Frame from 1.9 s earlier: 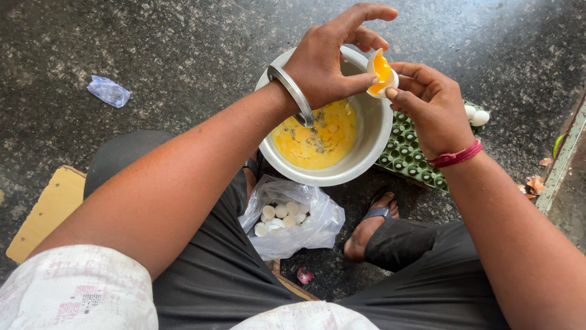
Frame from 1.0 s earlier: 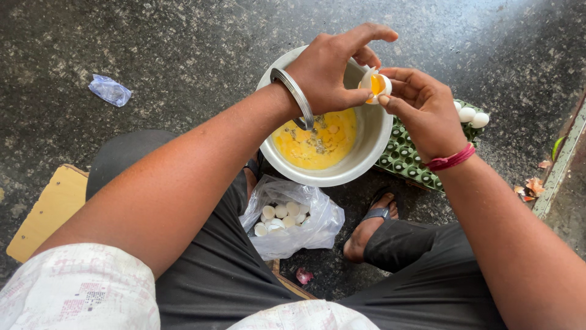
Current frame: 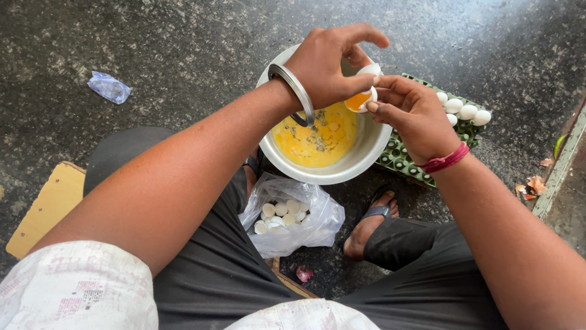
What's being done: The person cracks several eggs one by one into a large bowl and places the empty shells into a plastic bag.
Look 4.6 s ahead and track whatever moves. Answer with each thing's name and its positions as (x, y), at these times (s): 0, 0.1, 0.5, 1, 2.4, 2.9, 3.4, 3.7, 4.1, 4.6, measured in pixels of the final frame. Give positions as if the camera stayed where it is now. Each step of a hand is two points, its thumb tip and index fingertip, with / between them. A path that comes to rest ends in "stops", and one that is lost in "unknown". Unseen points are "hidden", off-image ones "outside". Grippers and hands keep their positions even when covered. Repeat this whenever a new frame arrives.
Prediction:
small white eggshell half: (370, 72) (370, 68) (373, 70) (373, 61) (379, 85) (380, 81) stops
large white eggshell half: (362, 100) (360, 99) (364, 95) (390, 79) (408, 62) (410, 59) (410, 59) (402, 62) (409, 57) (387, 89)
left hand: (369, 78)/(383, 41) (368, 72)/(379, 47) (375, 63)/(384, 46) (378, 72)/(372, 49) (373, 96)/(360, 82) (373, 96)/(360, 86) (372, 95)/(362, 83) (370, 96)/(356, 85) (371, 94)/(356, 83) (373, 91)/(360, 78)
right hand: (374, 105)/(368, 86) (373, 105)/(367, 86) (378, 101)/(371, 80) (403, 87)/(395, 63) (411, 78)/(423, 42) (411, 75)/(424, 44) (412, 72)/(422, 44) (409, 74)/(412, 44) (412, 70)/(421, 38) (387, 95)/(388, 71)

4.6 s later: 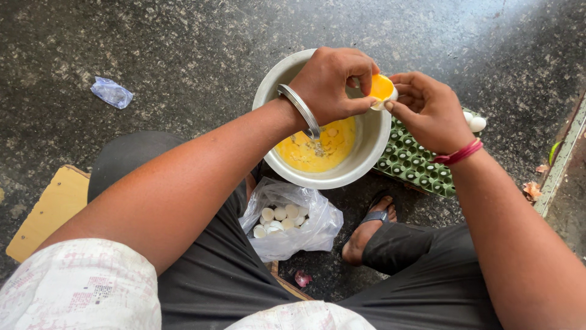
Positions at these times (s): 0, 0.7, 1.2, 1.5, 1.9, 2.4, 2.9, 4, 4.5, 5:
small white eggshell half: (381, 88) (366, 98) (365, 99) (363, 100) (361, 100) (356, 101) (359, 98) (354, 88) (371, 93) (380, 93)
large white eggshell half: (387, 98) (380, 99) (378, 100) (374, 102) (375, 103) (370, 104) (370, 105) (387, 88) (396, 85) (411, 72)
left hand: (374, 101)/(361, 88) (361, 109)/(370, 77) (363, 111)/(373, 75) (365, 112)/(377, 73) (362, 111)/(379, 67) (360, 113)/(379, 66) (365, 108)/(381, 69) (354, 92)/(370, 58) (369, 102)/(386, 63) (375, 99)/(391, 59)
right hand: (388, 104)/(388, 81) (382, 109)/(382, 85) (380, 110)/(377, 86) (376, 114)/(373, 89) (378, 114)/(375, 90) (374, 116)/(372, 90) (371, 117)/(369, 92) (394, 100)/(395, 73) (398, 98)/(405, 66) (412, 85)/(425, 51)

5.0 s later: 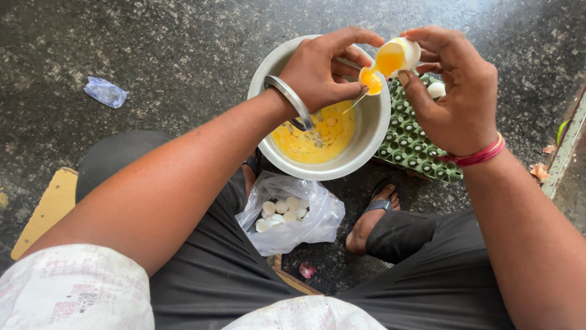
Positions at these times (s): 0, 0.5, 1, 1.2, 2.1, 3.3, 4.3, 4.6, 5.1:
small white eggshell half: (370, 81) (376, 76) (379, 70) (381, 71) (369, 78) stops
large white eggshell half: (398, 57) (406, 55) (392, 70) (386, 79) (387, 67) (394, 56) stops
left hand: (365, 88)/(380, 45) (367, 86)/(380, 39) (369, 83)/(381, 36) (372, 82)/(385, 37) (363, 90)/(382, 37) (363, 89)/(373, 27) (362, 92)/(374, 32) stops
right hand: (401, 71)/(412, 35) (411, 65)/(423, 36) (388, 81)/(388, 56) (391, 85)/(386, 61) (393, 82)/(391, 56) (402, 68)/(410, 38) (403, 69)/(410, 46) (400, 69)/(406, 46) (402, 66)/(407, 40)

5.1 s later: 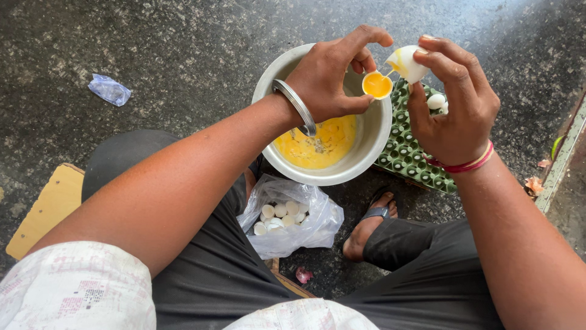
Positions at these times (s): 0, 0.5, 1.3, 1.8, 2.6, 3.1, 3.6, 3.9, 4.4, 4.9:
small white eggshell half: (377, 85) (379, 87) (378, 87) (372, 93) (369, 97) (366, 101) (365, 102) (366, 100) (348, 105) (343, 105)
large white eggshell half: (408, 63) (404, 63) (403, 62) (389, 74) (378, 89) (377, 90) (379, 89) (379, 92) (384, 83) (383, 80)
left hand: (371, 100)/(388, 44) (373, 102)/(390, 45) (372, 100)/(390, 47) (368, 106)/(385, 48) (366, 96)/(368, 46) (370, 84)/(359, 55) (372, 79)/(363, 59) (371, 88)/(362, 54) (343, 115)/(375, 58) (339, 118)/(372, 59)
right hand: (415, 77)/(422, 52) (410, 77)/(417, 52) (410, 75)/(417, 53) (394, 85)/(401, 61) (382, 101)/(379, 77) (382, 104)/(379, 78) (380, 104)/(378, 79) (384, 103)/(379, 78) (389, 94)/(392, 67) (390, 93)/(393, 69)

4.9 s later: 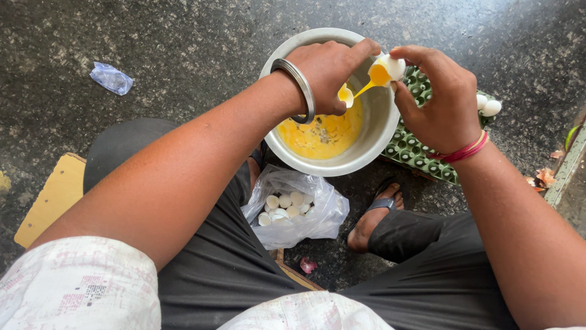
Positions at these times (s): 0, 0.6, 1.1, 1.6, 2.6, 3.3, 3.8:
small white eggshell half: (345, 96) (342, 87) (341, 87) (343, 84) (332, 101) (312, 135) (304, 148)
large white eggshell half: (387, 70) (391, 67) (391, 66) (391, 67) (373, 78) (353, 107) (289, 191)
left hand: (340, 109)/(375, 47) (339, 99)/(367, 40) (338, 100)/(368, 38) (340, 95)/(370, 35) (326, 110)/(356, 50) (305, 137)/(348, 84) (281, 169)/(312, 147)
right hand: (394, 83)/(398, 58) (404, 85)/(397, 60) (401, 85)/(399, 59) (398, 85)/(398, 59) (379, 94)/(377, 69) (365, 112)/(359, 95) (315, 176)/(309, 157)

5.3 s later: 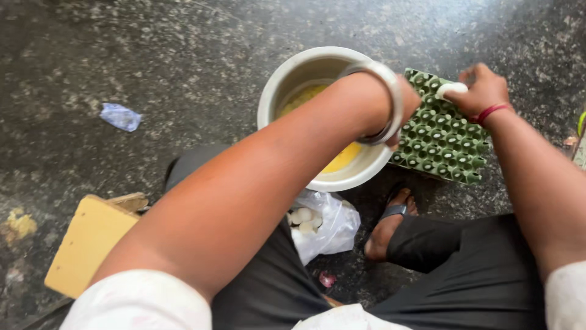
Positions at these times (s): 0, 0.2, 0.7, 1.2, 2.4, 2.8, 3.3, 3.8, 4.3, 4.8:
whole white egg: (451, 91) (441, 85) (370, 157) (342, 162) (351, 161) (359, 141) (378, 95) (390, 76) (383, 77) (384, 86)
left hand: (386, 148)/(383, 121) (404, 128)/(422, 93) (341, 101)/(337, 64) (333, 143)/(335, 110) (327, 133)/(322, 107) (325, 127)/(318, 102) (359, 84)/(353, 68) (364, 87)/(364, 76) (362, 86)/(358, 74) (362, 87)/(358, 78)
right hand: (444, 96)/(464, 79) (427, 90)/(428, 66) (358, 152)/(352, 136) (342, 173)/(335, 156) (351, 164)/(345, 147) (358, 175)/(349, 161) (374, 94)/(367, 87) (387, 68)/(374, 78) (383, 85)/(372, 74) (377, 88)/(367, 78)

